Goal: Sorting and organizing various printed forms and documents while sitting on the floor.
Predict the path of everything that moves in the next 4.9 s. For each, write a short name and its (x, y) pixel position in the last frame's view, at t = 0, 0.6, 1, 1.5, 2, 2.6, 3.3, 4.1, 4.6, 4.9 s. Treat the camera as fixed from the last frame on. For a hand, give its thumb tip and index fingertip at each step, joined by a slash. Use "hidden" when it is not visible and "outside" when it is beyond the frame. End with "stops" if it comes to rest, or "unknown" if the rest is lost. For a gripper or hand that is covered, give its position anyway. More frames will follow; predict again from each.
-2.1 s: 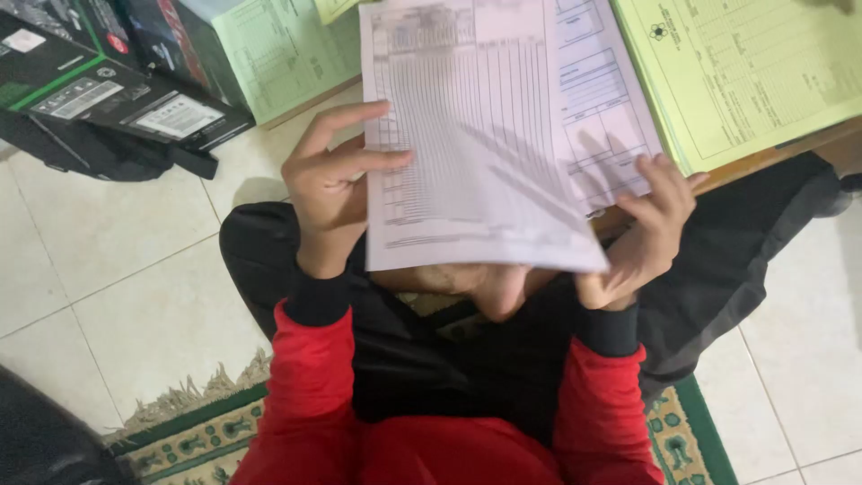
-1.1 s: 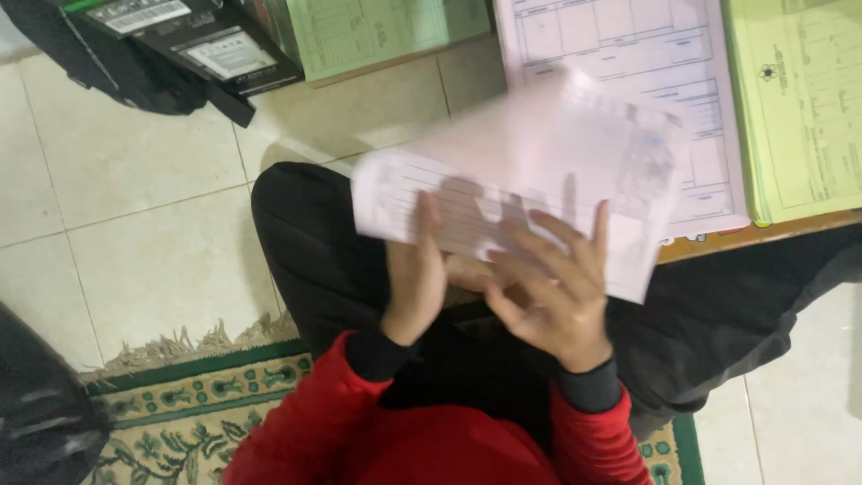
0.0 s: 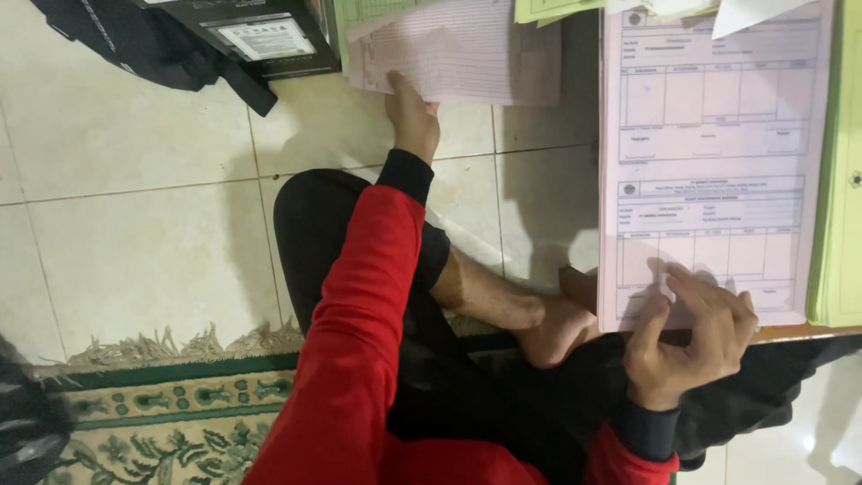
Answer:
pink form with narrow ruled lines: (455, 47) (462, 59) (444, 46) (446, 41) (444, 37) (440, 29) (448, 23) stops
left hand: (391, 73)/(390, 68) (436, 99)/(425, 88) (420, 78)/(405, 72) (445, 85)/(438, 81) (437, 78)/(435, 69) (433, 48)/(440, 61) (427, 52)/(434, 80) outside (857, 297)/outside outside
right hand: (671, 297)/(664, 285) (670, 295)/(653, 283) (670, 298)/(652, 284) (668, 295)/(651, 287) (670, 299)/(650, 289) (671, 296)/(652, 288) (685, 295)/(668, 282) outside outside outside

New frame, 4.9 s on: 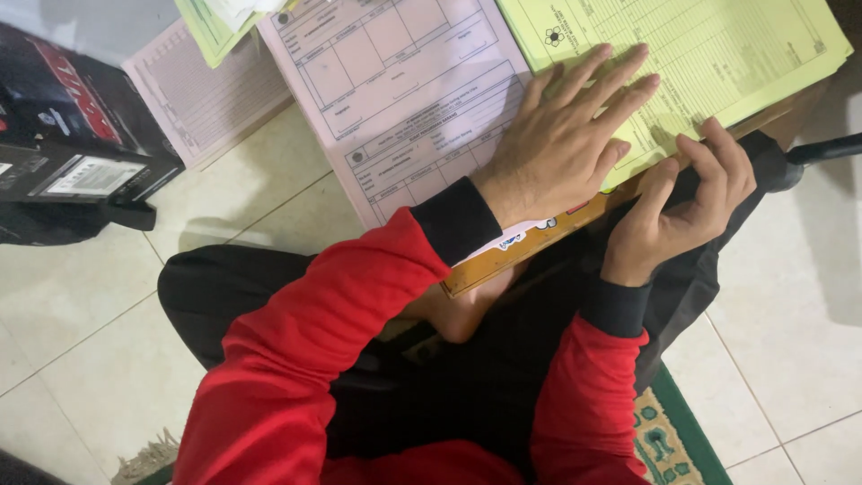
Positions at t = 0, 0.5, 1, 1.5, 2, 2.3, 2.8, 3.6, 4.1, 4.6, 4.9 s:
yellow printed form with logo: (687, 57) (687, 57) (687, 57) (687, 57) (679, 58) (683, 60) (692, 48) (514, 93) (369, 146) (324, 142) (298, 149)
left hand: (623, 144)/(654, 76) (620, 130)/(651, 77) (634, 140)/(651, 74) (631, 136)/(654, 77) (639, 163)/(656, 60) (636, 158)/(659, 58) (579, 98)/(665, 39) (477, 175)/(473, 167) (193, 354)/(194, 247) (212, 279)/(209, 257) (199, 275)/(187, 257)
right hand: (679, 156)/(674, 145) (682, 158)/(678, 144) (679, 156)/(675, 142) (675, 157)/(676, 139) (674, 154)/(675, 136) (674, 156)/(676, 137) (680, 160)/(750, 128) (574, 221)/(607, 178) (346, 287)/(358, 303) (224, 338)/(222, 341) (226, 336)/(221, 339)

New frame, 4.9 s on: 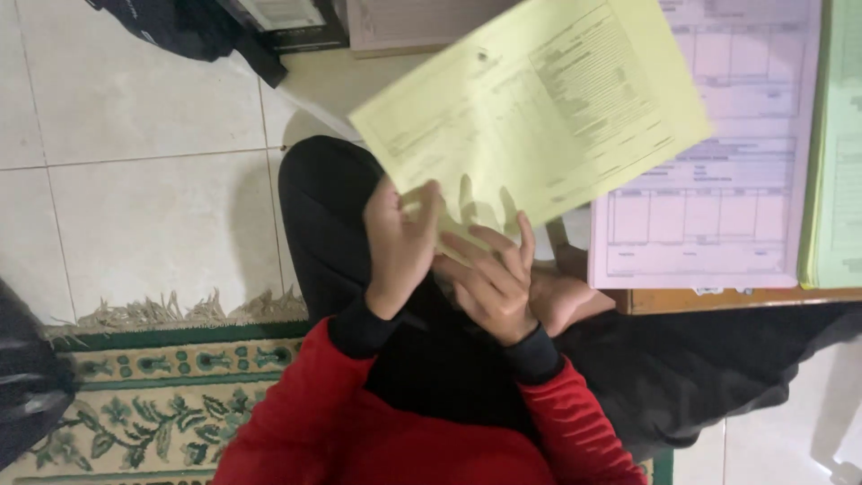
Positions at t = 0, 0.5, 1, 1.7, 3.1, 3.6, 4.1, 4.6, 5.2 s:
yellow printed form with logo: (532, 108) (421, 73) (433, 34) (445, 10) outside stops
pink form with blue tables: (721, 141) (721, 141) (721, 141) (721, 141) (721, 141) (721, 141) (721, 141) (657, 119) (650, 126)
left hand: (436, 185)/(424, 160) (347, 108)/(333, 70) (364, 45)/(358, 36) (383, 53)/(372, 48) (415, 48)/(424, 70) (645, 279)/(688, 226) (658, 258)/(689, 228) (638, 208)/(693, 201) (639, 215)/(691, 210)
right hand: (444, 259)/(437, 259) (458, 207)/(471, 177) (467, 94)/(468, 84) (463, 60)/(464, 53) (462, 208)/(455, 154) (835, 260)/(831, 249) (849, 269)/(843, 261) outside outside

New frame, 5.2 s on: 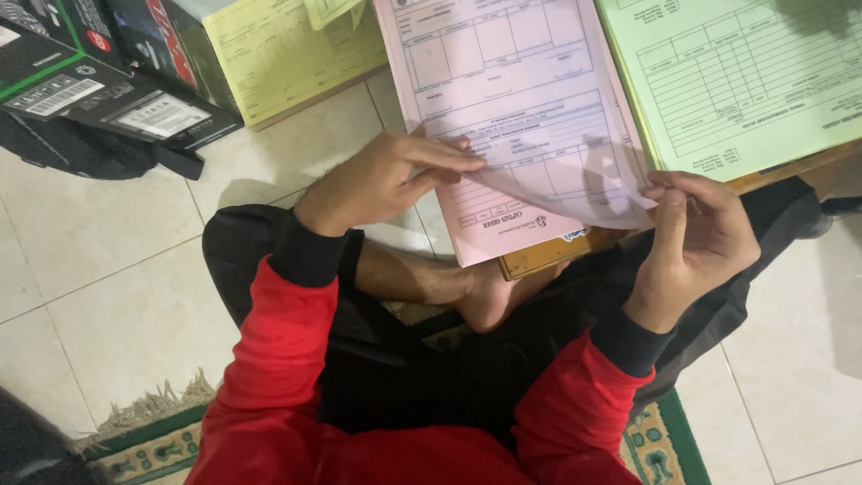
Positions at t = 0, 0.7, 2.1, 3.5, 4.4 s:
pink form with blue tables: (509, 97) (505, 104) (287, 120) (284, 54) (296, 48)
left hand: (447, 187)/(482, 167) (446, 152)/(456, 147) (104, 112)/(158, 70) (211, 111)/(223, 115) (234, 111)/(249, 120)
right hand: (673, 185)/(670, 180) (681, 183)/(675, 175) (315, 145)/(330, 111) (296, 66)/(319, 60) (283, 179)/(287, 151)

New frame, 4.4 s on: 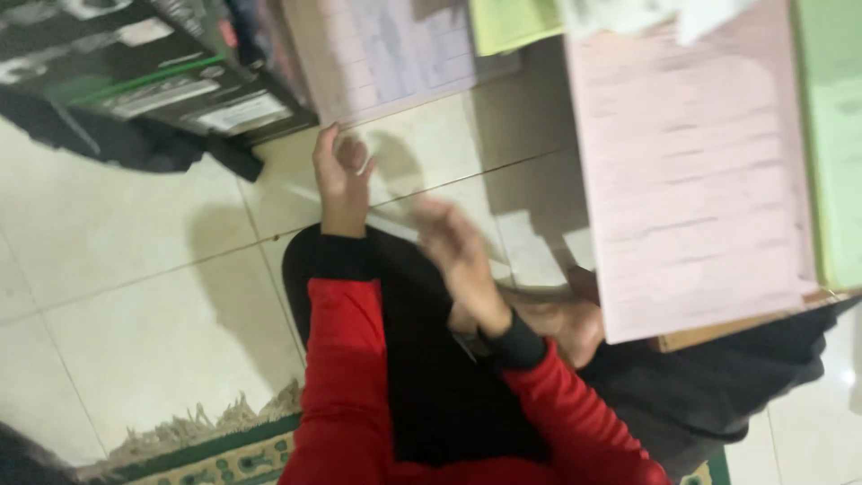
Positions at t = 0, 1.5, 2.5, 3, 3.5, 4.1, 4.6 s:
green printed form: (835, 135) (829, 151) (829, 243) (756, 239) (711, 209) (546, 213) (409, 102)
left hand: (336, 127)/(341, 135) (852, 259)/outside outside (780, 382)/(713, 281) (688, 269)/(657, 211) (533, 294)/(489, 249) (424, 164)/(380, 146)
right hand: (430, 232)/(429, 197) outside outside (828, 336)/(851, 310) (724, 377)/(709, 340) (769, 320)/(823, 274) (752, 287)/(782, 266)

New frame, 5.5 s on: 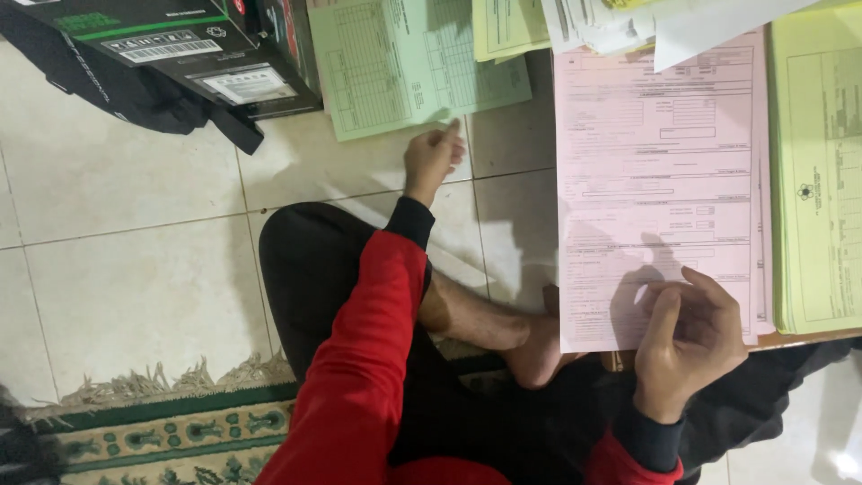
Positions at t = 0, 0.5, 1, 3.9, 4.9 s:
green printed form: (424, 61) (413, 42) (373, 53) stops
left hand: (456, 125)/(459, 141) (448, 103)/(449, 105) (465, 188)/(454, 181) unknown
right hand: (677, 286)/(688, 273) (680, 287)/(684, 276) (685, 283)/(686, 278) (814, 13)/outside (804, 350)/(831, 334)

